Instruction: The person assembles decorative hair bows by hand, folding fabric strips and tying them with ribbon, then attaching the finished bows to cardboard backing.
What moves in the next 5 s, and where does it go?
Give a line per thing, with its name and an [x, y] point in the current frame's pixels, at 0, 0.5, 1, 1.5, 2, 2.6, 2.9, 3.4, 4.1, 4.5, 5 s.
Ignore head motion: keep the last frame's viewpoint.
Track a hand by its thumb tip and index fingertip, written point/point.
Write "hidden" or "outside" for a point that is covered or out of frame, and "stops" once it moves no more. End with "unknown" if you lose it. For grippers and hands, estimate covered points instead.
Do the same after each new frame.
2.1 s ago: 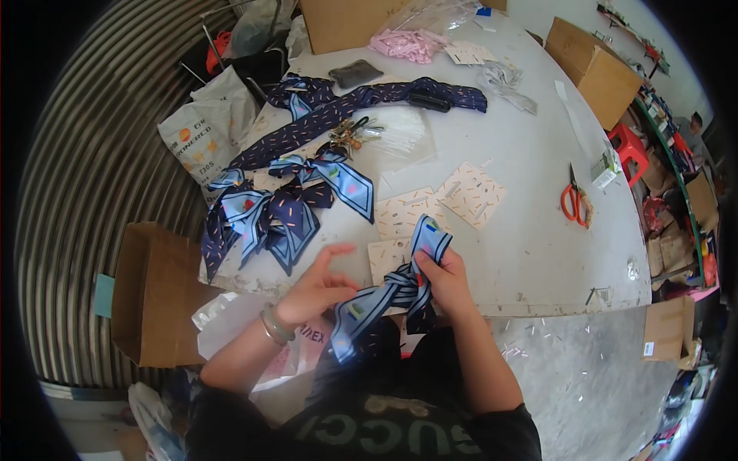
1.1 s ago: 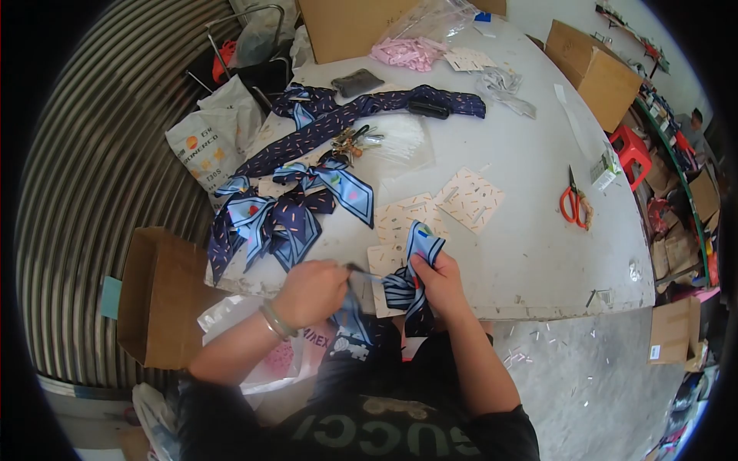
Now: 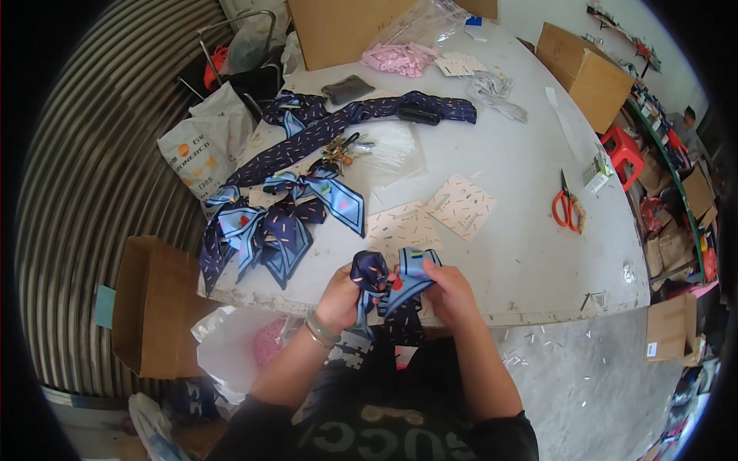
blue and navy patterned scarf bow: [390, 290] [386, 295] [404, 300] [402, 308] [397, 302] [385, 295] [378, 294] [377, 291] [384, 291] [388, 293] [397, 278]
cream patterned backing card: [369, 280] [369, 280] [369, 280] [369, 280] [369, 280] [369, 280] [369, 280] [369, 280] [369, 280] [369, 280] [373, 248]
left hand: [374, 266]/[384, 266] [337, 292]/[344, 281] [392, 304]/[398, 280] [392, 304]/[393, 290] [389, 301]/[386, 288] [370, 301]/[358, 302] [329, 288]/[334, 287] [382, 280]/[383, 279] [381, 295]/[378, 290] [356, 289]/[349, 292] [369, 267]/[359, 267]
right hand: [427, 260]/[405, 268] [435, 257]/[402, 260] [458, 263]/[417, 277] [417, 357]/[394, 361] [399, 284]/[417, 252] [388, 278]/[404, 244] [381, 281]/[408, 242] [391, 285]/[400, 240] [391, 289]/[387, 285] [423, 275]/[428, 272] [424, 271]/[431, 261]

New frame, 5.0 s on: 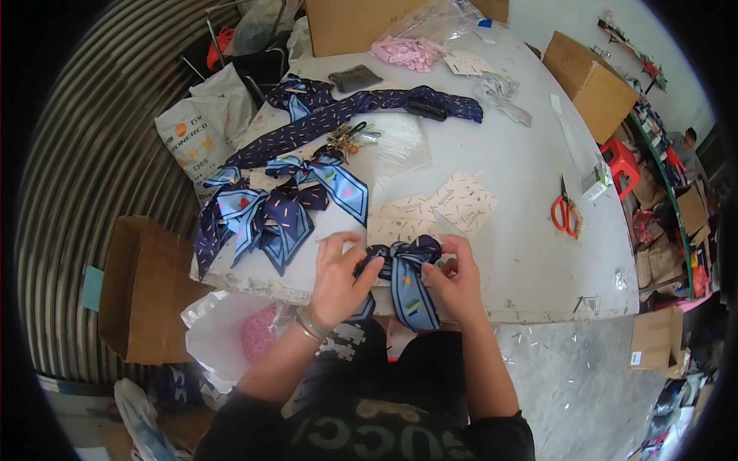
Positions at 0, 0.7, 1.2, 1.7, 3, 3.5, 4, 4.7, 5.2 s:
cream patterned backing card: [392, 236] [396, 229] [400, 226] [401, 221] [392, 217] [408, 230] [411, 231] [406, 229] [399, 230]
left hand: [376, 257]/[365, 256] [385, 240]/[387, 252] [378, 236]/[383, 247] [376, 239]/[389, 238] [370, 238]/[377, 244] [374, 232]/[383, 244] [378, 231]/[396, 234] [366, 225]/[387, 235] [374, 242]/[386, 248]
right hand: [429, 264]/[436, 255] [402, 286]/[407, 283] [428, 241]/[438, 231] [429, 253]/[432, 240] [393, 230]/[396, 232] [433, 257]/[443, 246] [436, 262]/[443, 241] [444, 249]/[455, 240] [446, 243]/[451, 238]

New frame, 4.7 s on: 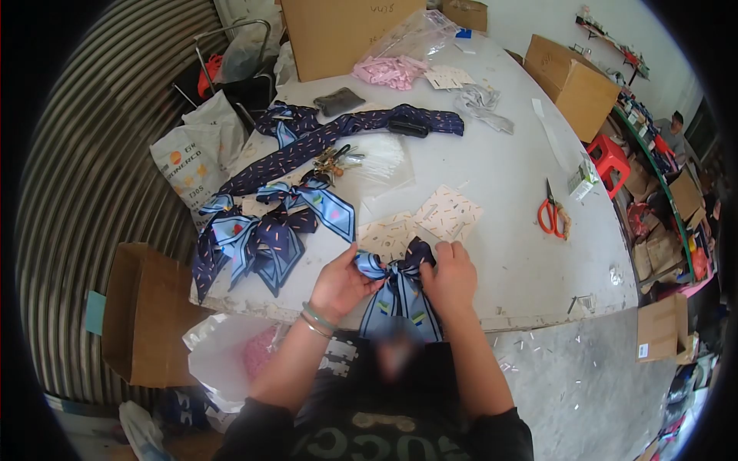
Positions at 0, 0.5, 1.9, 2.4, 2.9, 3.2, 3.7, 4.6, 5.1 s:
blue and navy patterned scarf bow: [397, 282] [396, 280] [373, 318] [380, 321] [385, 330] [386, 325] [379, 313] [387, 316] [393, 327]
cream patterned backing card: [387, 245] [383, 247] [402, 295] stops
left hand: [352, 244]/[373, 253] [361, 260]/[373, 265] [363, 270]/[366, 263] [388, 281]/[388, 272] [391, 331]/[397, 324] [387, 314]/[388, 292] [348, 275]/[354, 274] [367, 271]/[374, 249] [391, 324]/[397, 317]
right hand: [429, 262]/[439, 252] [433, 256]/[437, 251] [411, 321]/[421, 321] [414, 319]/[423, 321] [427, 338]/[439, 335] [422, 332]/[434, 328] [411, 316]/[425, 323] [452, 308]/[459, 310] [385, 339]/[403, 342]

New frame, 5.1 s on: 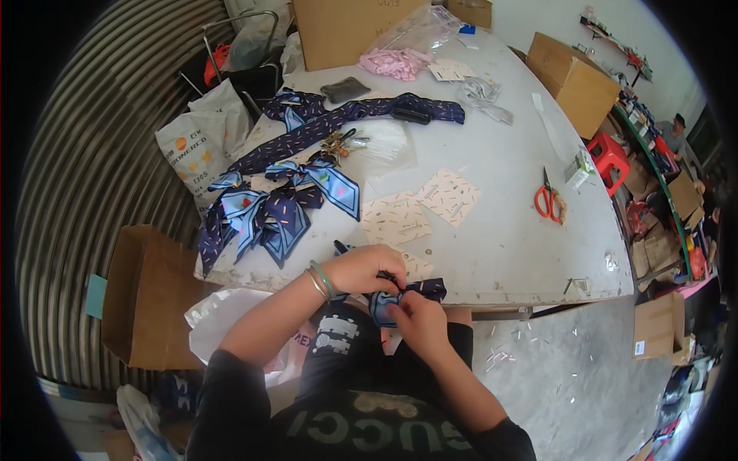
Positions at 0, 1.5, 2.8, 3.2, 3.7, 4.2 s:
left hand: [393, 292]/[399, 286] [378, 283]/[389, 281] [382, 285]/[390, 275] [382, 288]/[390, 276] [384, 289]/[388, 278] [354, 260]/[340, 265]
right hand: [387, 308]/[404, 312] [387, 323]/[383, 308] [374, 339]/[367, 324] [376, 347]/[371, 333] [363, 357]/[366, 350] [440, 279]/[449, 264]

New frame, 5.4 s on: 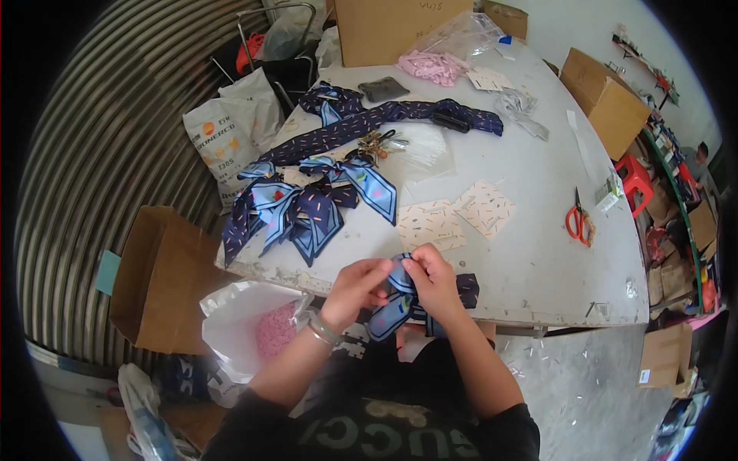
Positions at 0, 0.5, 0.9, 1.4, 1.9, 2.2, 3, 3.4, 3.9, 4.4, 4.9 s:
blue and navy patterned scarf bow: [406, 294] [399, 289] [406, 285] [413, 287] [424, 304] [377, 256] [372, 257] [358, 262] [364, 265] stops
cream patterned backing card: hidden hidden hidden [439, 276] [458, 298] [389, 234] [357, 228] [330, 222] stops
left hand: [386, 265]/[391, 269] [384, 251]/[384, 262] [398, 264]/[402, 256] [400, 290]/[383, 277] [401, 308]/[413, 280] [319, 276]/[337, 276] [320, 312]/[341, 308] [324, 306]/[333, 304] [347, 313]/[352, 315] [343, 318]/[346, 322] [350, 331]/[353, 334]
right hand: [404, 262]/[412, 265] [405, 274]/[413, 273] [411, 266]/[416, 268] [443, 256]/[456, 250] [443, 261]/[451, 267] [390, 204]/[400, 211] [389, 206]/[393, 198] [363, 247]/[356, 242] [367, 259]/[359, 255] stops

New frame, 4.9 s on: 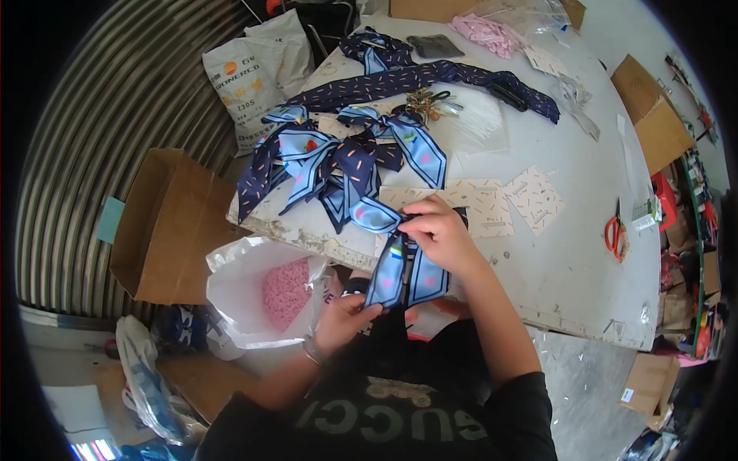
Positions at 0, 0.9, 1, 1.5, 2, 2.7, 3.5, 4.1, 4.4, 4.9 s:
blue and navy patterned scarf bow: [404, 242] [411, 251] [412, 250] [412, 250] [410, 257] [403, 260] [412, 257] [421, 242] [423, 246] [432, 257]
left hand: [376, 309]/[377, 312] [380, 291]/[374, 294] [367, 284]/[359, 283] [411, 201]/[405, 189] [401, 258]/[394, 253] [390, 268]/[397, 262] [404, 243]/[412, 247] [408, 240]/[397, 241] [402, 240]/[387, 243] [420, 261]/[437, 241]
right hand: [413, 230]/[403, 225] [415, 308]/[420, 317] [445, 291]/[447, 297] [466, 199]/[468, 197] [422, 252]/[416, 241] [424, 248]/[417, 234] [421, 268]/[417, 249] [416, 287]/[417, 277] [425, 311]/[415, 301] [418, 310]/[416, 306]

